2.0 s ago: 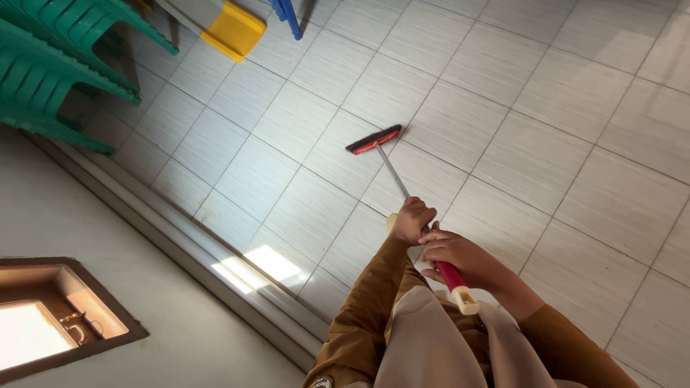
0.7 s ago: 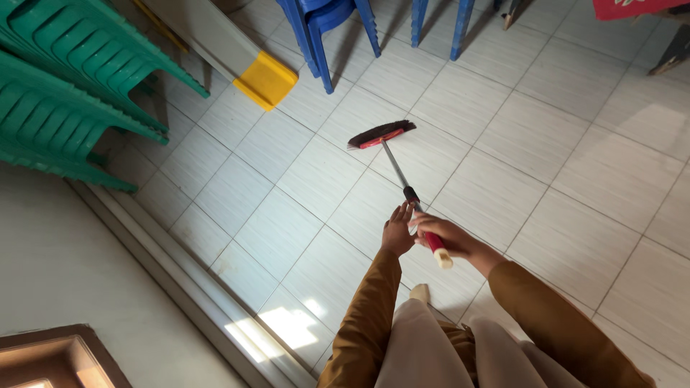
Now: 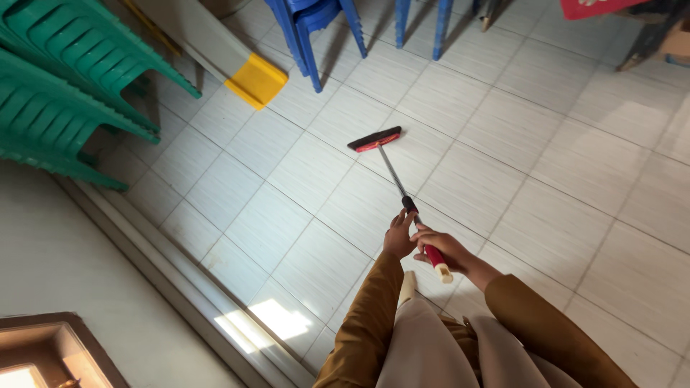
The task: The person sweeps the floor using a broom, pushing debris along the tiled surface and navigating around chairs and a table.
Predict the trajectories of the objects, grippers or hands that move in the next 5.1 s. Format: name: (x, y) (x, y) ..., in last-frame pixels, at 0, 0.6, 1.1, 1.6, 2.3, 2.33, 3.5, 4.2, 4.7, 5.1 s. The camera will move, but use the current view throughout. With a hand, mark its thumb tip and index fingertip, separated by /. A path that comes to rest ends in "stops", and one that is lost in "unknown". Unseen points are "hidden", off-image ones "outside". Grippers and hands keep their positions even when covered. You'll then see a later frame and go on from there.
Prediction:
broom with red head and pink grip: (405, 198) (420, 248) (483, 268) (457, 248) (393, 199) (394, 200) (399, 175) (412, 138) (422, 97) (426, 92)
left hand: (419, 239)/(414, 212) (441, 273)/(436, 260) (495, 294)/(500, 287) (467, 276)/(464, 271) (409, 230)/(406, 227) (411, 228)/(408, 225) (413, 209)/(410, 204) (422, 175)/(419, 163) (427, 141)/(430, 117) (425, 157)/(419, 127)
right hand: (417, 259)/(423, 252) (439, 333)/(456, 331) (487, 366)/(507, 369) (459, 346)/(477, 344) (403, 278)/(413, 273) (405, 277)/(415, 274) (377, 246)/(385, 244) (407, 194)/(413, 191) (421, 136)/(429, 133) (419, 140)/(428, 134)

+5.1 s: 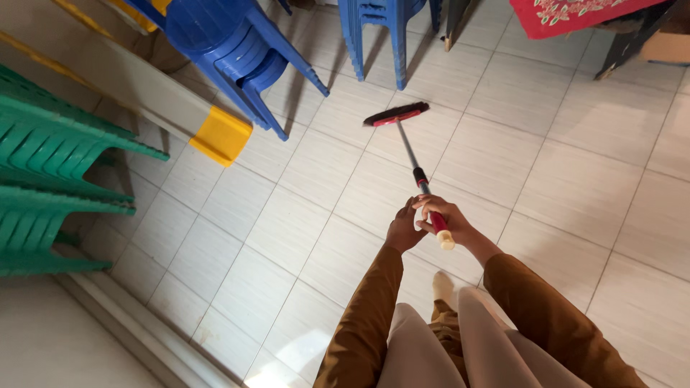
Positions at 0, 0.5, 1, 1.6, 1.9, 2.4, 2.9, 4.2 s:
broom with red head and pink grip: (418, 172) (421, 239) (415, 287) (416, 283) (450, 290) (570, 314) (529, 288) (519, 159)
left hand: (428, 229)/(416, 196) (424, 278)/(410, 241) (436, 306)/(433, 294) (434, 302)/(436, 294) (461, 305)/(469, 303) (562, 333)/(571, 332) (531, 311)/(531, 307) (512, 199)/(518, 195)
right hand: (418, 227)/(426, 219) (418, 296)/(429, 292) outside outside outside outside outside (478, 229)/(490, 227)

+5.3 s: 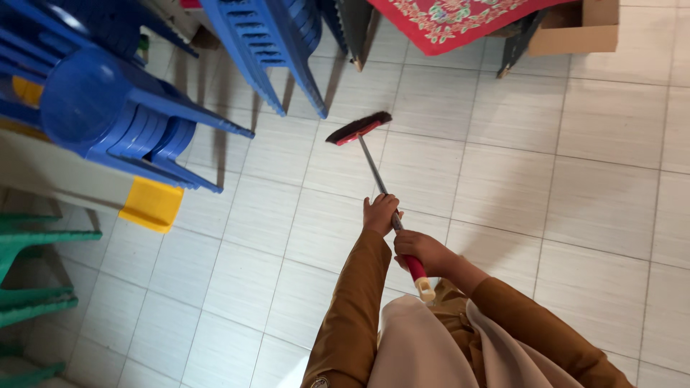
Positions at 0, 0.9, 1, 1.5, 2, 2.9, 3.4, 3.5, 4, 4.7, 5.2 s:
broom with red head and pink grip: (384, 191) (535, 166) (550, 168) (553, 136) (575, 84) (588, 54) (600, 68) (601, 73) (611, 128) (597, 137) (646, 100)
left hand: (400, 213)/(397, 206) (523, 201)/(531, 198) (534, 203)/(540, 201) (535, 175)/(539, 169) (558, 129)/(558, 124) (564, 105)/(569, 100) (581, 115)/(581, 106) (583, 123)/(580, 112) (598, 170)/(592, 163) (575, 175)/(578, 172) (620, 148)/(622, 143)
right hand: (398, 262)/(402, 258) (519, 235)/(531, 236) (528, 235)/(540, 236) (527, 194)/(535, 192) (557, 121)/(568, 121) (569, 84)/(578, 85) (584, 103)/(599, 102) (585, 117)/(596, 116) (607, 202)/(626, 202) (606, 213)/(617, 210) (635, 158)/(649, 155)

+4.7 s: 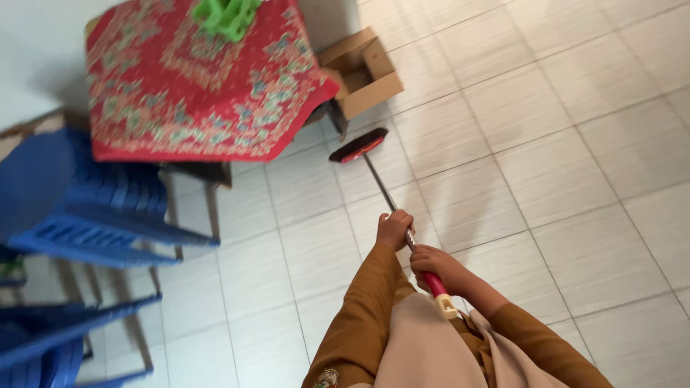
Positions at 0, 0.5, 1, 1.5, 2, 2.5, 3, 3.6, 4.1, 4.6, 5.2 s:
broom with red head and pink grip: (392, 206) (403, 165) (372, 145) (390, 149) (390, 173) (397, 227) (365, 241) (322, 205) (333, 202) (383, 219) (428, 209)
left hand: (411, 229)/(411, 225) (425, 193)/(422, 189) (398, 174)/(395, 171) (408, 178)/(408, 176) (409, 198)/(407, 197) (423, 238)/(420, 243) (393, 247)/(391, 252) (349, 217)/(348, 213) (371, 204)/(363, 213) (408, 213)/(406, 220) (451, 209)/(450, 213)
right hand: (418, 280)/(421, 275) (405, 229)/(410, 225) (377, 204)/(382, 201) (384, 208)/(390, 204) (409, 240)/(412, 236) (458, 303)/(463, 298) (424, 307)/(424, 303) (362, 244)/(359, 242) (383, 244)/(386, 231) (460, 245)/(458, 233) (513, 248)/(514, 237)

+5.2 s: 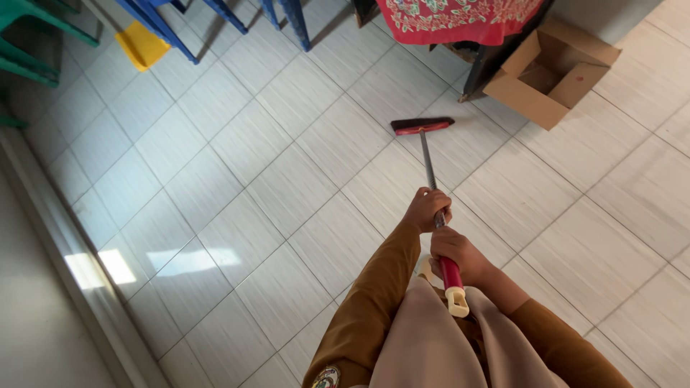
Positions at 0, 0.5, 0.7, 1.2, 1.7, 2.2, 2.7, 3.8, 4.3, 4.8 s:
broom with red head and pink grip: (432, 184) (386, 229) (366, 246) (368, 243) (395, 193) (406, 191) (404, 230) (373, 271) (357, 220) (350, 218)
left hand: (448, 212)/(443, 212) (405, 248)/(399, 251) (389, 264)/(384, 266) (391, 258)/(387, 260) (419, 211)/(413, 210) (432, 209)/(423, 207) (438, 244)/(424, 246) (402, 279)/(402, 281) (391, 232)/(379, 227) (383, 227)/(370, 225)
right hand: (431, 263)/(441, 258) (387, 319)/(393, 314) (375, 343)/(379, 340) (381, 326)/(386, 321) (427, 257)/(432, 254) (448, 258)/(450, 253) (446, 304)/(451, 297) (426, 347)/(429, 339) (405, 270)/(404, 268) (393, 273)/(390, 264)

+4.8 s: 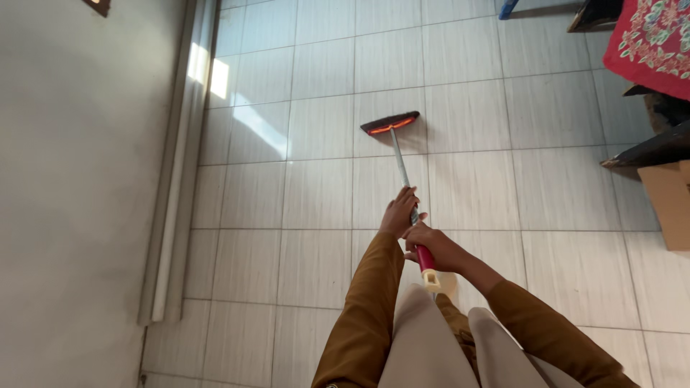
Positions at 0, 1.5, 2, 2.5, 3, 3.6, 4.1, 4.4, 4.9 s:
broom with red head and pink grip: (406, 184) (406, 165) (407, 150) (409, 150) (412, 172) (402, 170) (412, 196) (413, 218) (420, 222)
left hand: (425, 214)/(416, 203) (423, 193)/(418, 180) (410, 194)/(395, 169) (410, 200)/(396, 176) (412, 206)/(396, 185) (416, 234)/(398, 221) (421, 240)/(396, 227) (433, 235)/(425, 224) (440, 236)/(438, 236)
right hand: (406, 260)/(411, 251) (422, 216)/(426, 211) (420, 195)/(421, 189) (425, 185)/(421, 184) (435, 216)/(435, 210) (418, 205)/(420, 199) (429, 234)/(431, 227) (448, 275)/(447, 262) (454, 280)/(468, 270)

